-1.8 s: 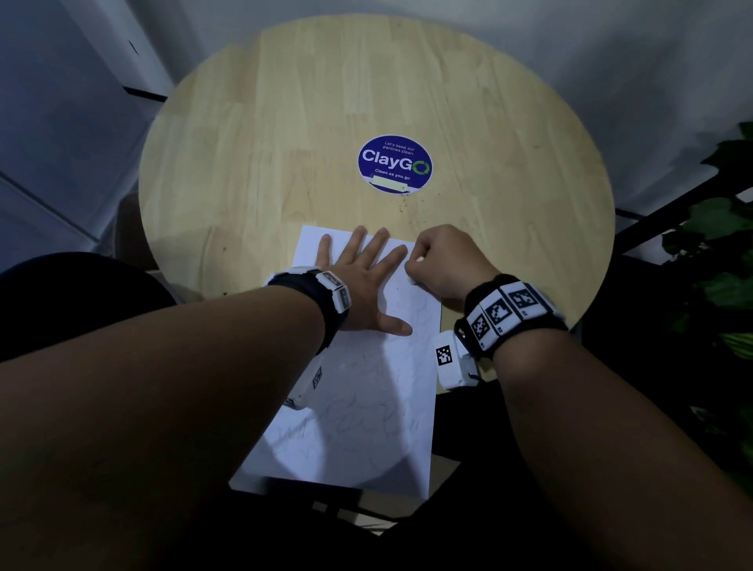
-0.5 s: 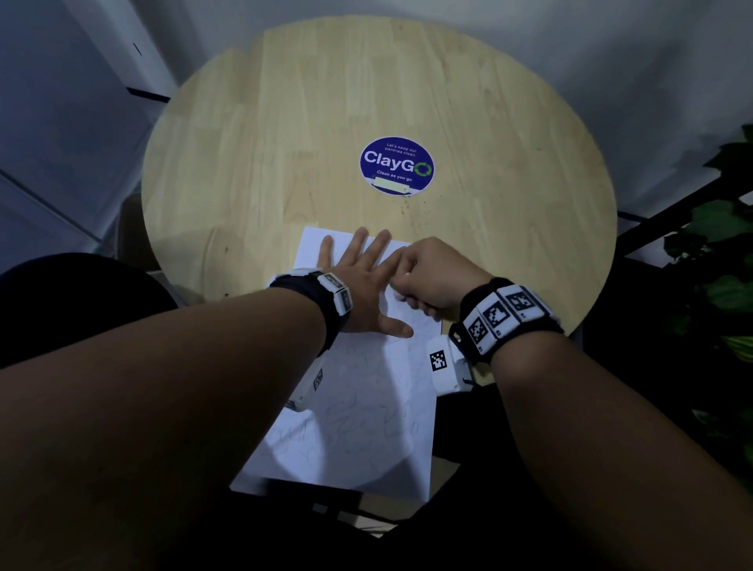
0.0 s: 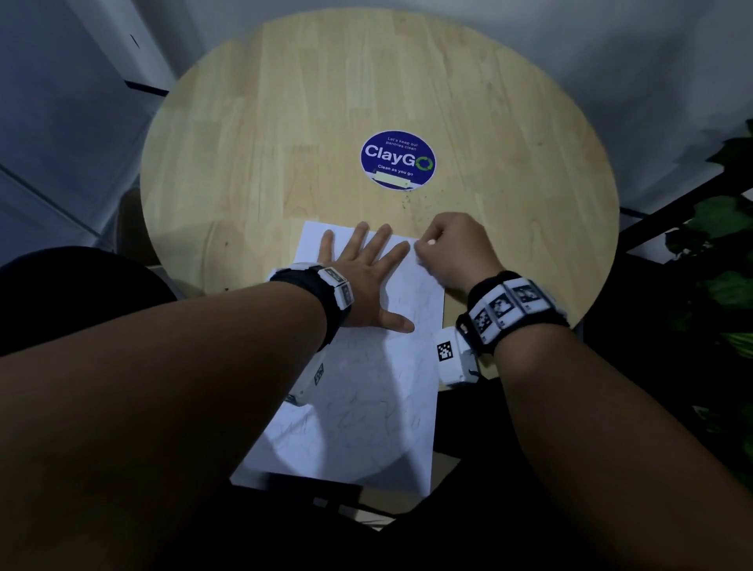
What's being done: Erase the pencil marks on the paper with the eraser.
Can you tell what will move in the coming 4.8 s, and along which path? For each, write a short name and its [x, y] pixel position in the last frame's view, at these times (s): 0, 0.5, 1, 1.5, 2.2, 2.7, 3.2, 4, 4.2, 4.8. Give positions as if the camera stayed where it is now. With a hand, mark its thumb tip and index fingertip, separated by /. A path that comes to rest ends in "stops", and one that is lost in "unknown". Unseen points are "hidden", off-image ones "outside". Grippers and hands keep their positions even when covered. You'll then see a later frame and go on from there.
small white eraser: [421, 259] [414, 257] [435, 219] [398, 224] [431, 206] [471, 204] [451, 200] [414, 267] [408, 288] [408, 284]
left hand: [415, 325]/[403, 242] [365, 294]/[352, 215] [324, 335]/[326, 235] [324, 337]/[327, 235] [324, 338]/[322, 228] [318, 337]/[321, 229] [311, 327]/[320, 223] [421, 317]/[400, 237] stops
right hand: [422, 247]/[422, 252] [417, 240]/[417, 252] [436, 221]/[429, 218] [393, 224]/[387, 227] [432, 205]/[427, 202] [482, 203]/[474, 202] [452, 203]/[451, 207] [415, 256]/[416, 261] [412, 276]/[411, 282] [411, 270]/[410, 276]

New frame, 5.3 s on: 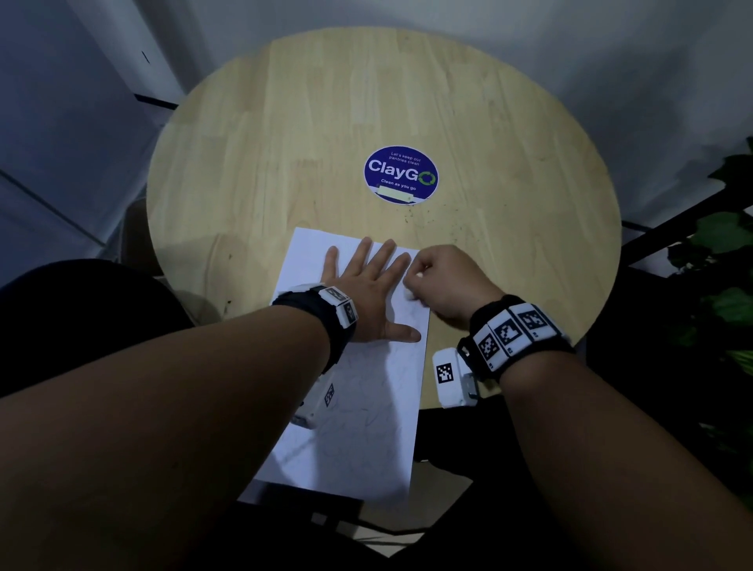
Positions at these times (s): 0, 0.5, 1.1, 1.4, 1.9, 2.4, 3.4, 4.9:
small white eraser: [411, 293] [409, 313] [418, 296] [421, 292] [421, 294] [419, 306] [421, 290] [462, 225]
left hand: [422, 333]/[403, 253] [422, 338]/[403, 253] [421, 341]/[403, 254] [422, 341]/[403, 254] [422, 341]/[404, 254] [422, 341]/[403, 253] [421, 341]/[404, 254] [407, 345]/[391, 239]
right hand: [415, 285]/[411, 290] [414, 302]/[413, 306] [419, 286]/[419, 291] [422, 281]/[423, 286] [426, 284]/[422, 289] [423, 298]/[420, 300] [426, 279]/[422, 285] [470, 221]/[459, 226]

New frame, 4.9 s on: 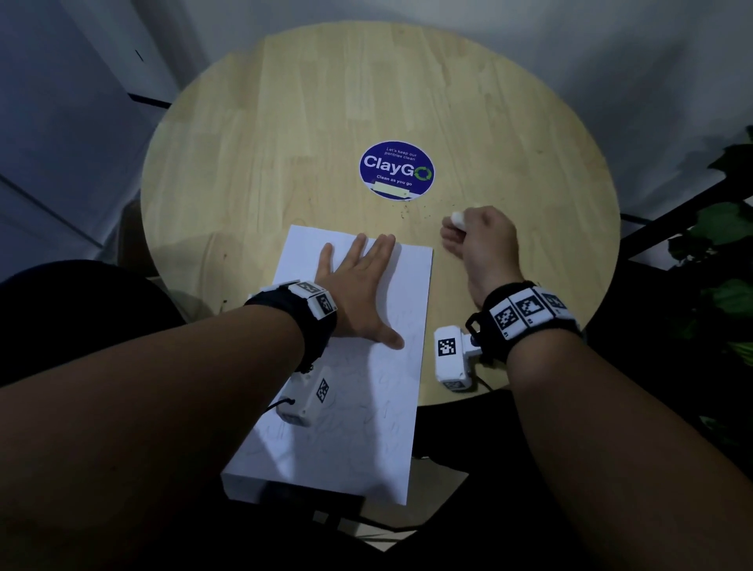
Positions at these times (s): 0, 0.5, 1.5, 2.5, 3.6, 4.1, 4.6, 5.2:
small white eraser: [458, 220] [476, 214] [415, 286] [417, 323] [412, 288] [406, 292] [397, 318] [407, 316]
left hand: [405, 342]/[387, 235] [414, 336]/[396, 243] [417, 345]/[408, 256] stops
right hand: [467, 216]/[455, 222] [485, 214]/[474, 217] [416, 277]/[415, 283] [421, 310]/[419, 315] [416, 279]/[414, 285] [414, 282]/[408, 289] [405, 308]/[403, 316] [414, 311]/[413, 313]

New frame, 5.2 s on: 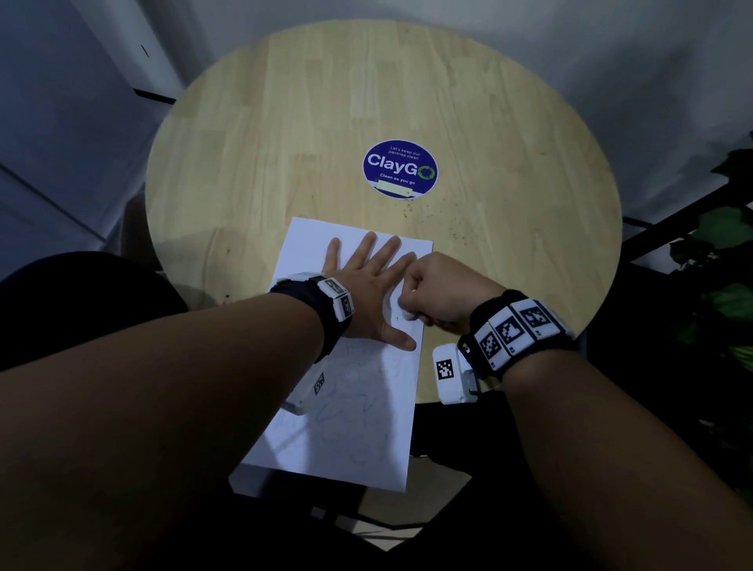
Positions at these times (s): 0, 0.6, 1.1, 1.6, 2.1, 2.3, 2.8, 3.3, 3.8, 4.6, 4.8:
small white eraser: [408, 314] [419, 280] [390, 284] [390, 308] [399, 276] [380, 287] [382, 290] [384, 279] [369, 304] [378, 277] [373, 280]
white paper sheet with pencil marks: [340, 346] [331, 344] [324, 346] [328, 347] stops
left hand: [418, 344]/[410, 251] [407, 315]/[397, 244] [380, 335]/[379, 248] stops
right hand: [415, 309]/[415, 311] [420, 266]/[422, 279] [391, 271]/[394, 278] [394, 298]/[393, 301] [400, 258]/[400, 264] [382, 271]/[383, 277] [383, 281]/[381, 286] [385, 263]/[385, 273] [377, 292]/[372, 297] [377, 265]/[378, 272] [376, 266]/[374, 272]

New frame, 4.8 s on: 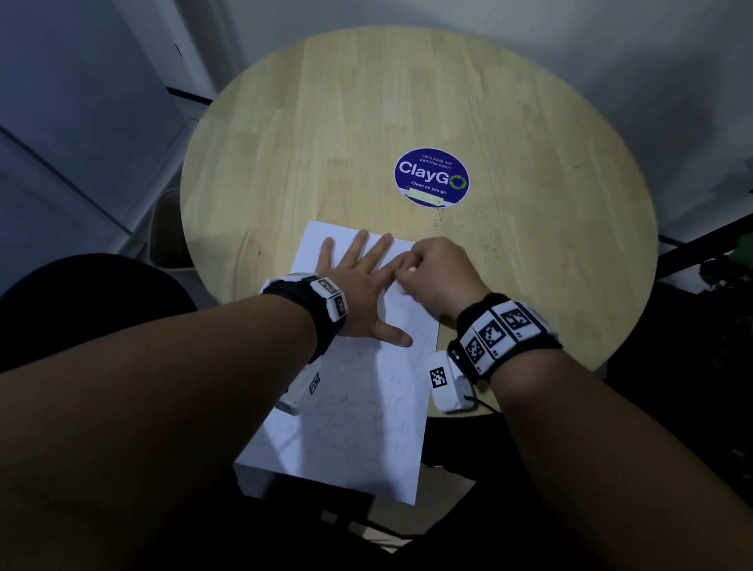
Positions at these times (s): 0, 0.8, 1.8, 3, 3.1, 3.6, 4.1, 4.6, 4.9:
small white eraser: [402, 288] [391, 312] [430, 239] [451, 239] [482, 222] [405, 278] [395, 296] [396, 301] [394, 303]
left hand: [413, 341]/[406, 252] [412, 341]/[403, 253] [360, 337]/[377, 252] [363, 337]/[379, 254] [372, 327]/[383, 255] [394, 335]/[387, 252] stops
right hand: [406, 275]/[404, 281] [400, 302]/[397, 310] [430, 237]/[421, 240] [453, 239]/[447, 240] [489, 224]/[481, 226] [408, 269]/[406, 274] [401, 280]/[396, 288] [399, 285]/[395, 294] [395, 289]/[390, 297]

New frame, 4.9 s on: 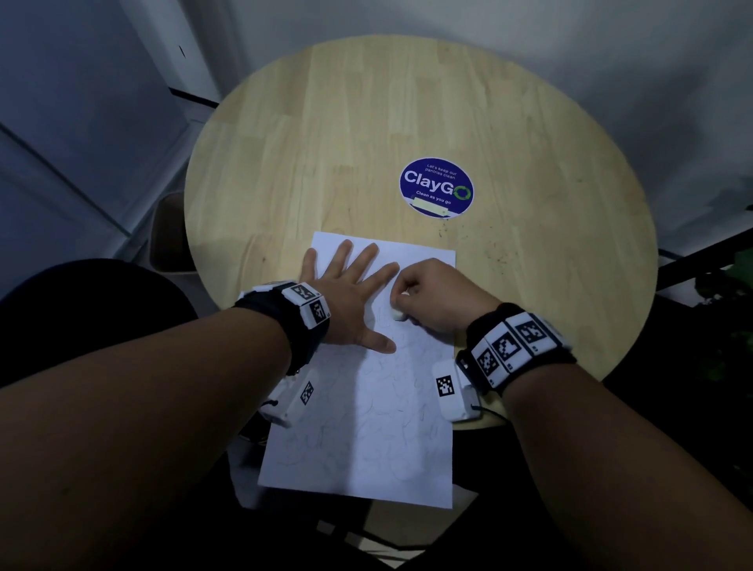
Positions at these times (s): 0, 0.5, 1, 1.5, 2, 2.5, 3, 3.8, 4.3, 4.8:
small white eraser: [399, 313] [400, 295] [397, 292] [388, 312] [398, 297] [409, 282] [397, 311] [412, 289] [420, 273] [401, 302]
white paper sheet with pencil marks: [371, 359] [371, 359] [371, 359] [371, 359] [371, 358] [371, 357] [371, 358] [371, 358] [371, 358] [375, 375]
left hand: [396, 347]/[392, 262] [397, 346]/[391, 262] [396, 347]/[390, 263] [397, 348]/[391, 262] [397, 347]/[391, 263] [397, 347]/[391, 262] [396, 347]/[392, 262] [397, 346]/[391, 262] [383, 335]/[385, 256] [383, 361]/[388, 266]
right hand: [400, 299]/[395, 307] [402, 281]/[399, 294] [399, 278]/[394, 290] [395, 299]/[389, 310] [400, 286]/[396, 296] [410, 269]/[405, 281] [404, 303]/[401, 312] [412, 280]/[408, 290] [428, 262]/[425, 273] [400, 290]/[402, 298]

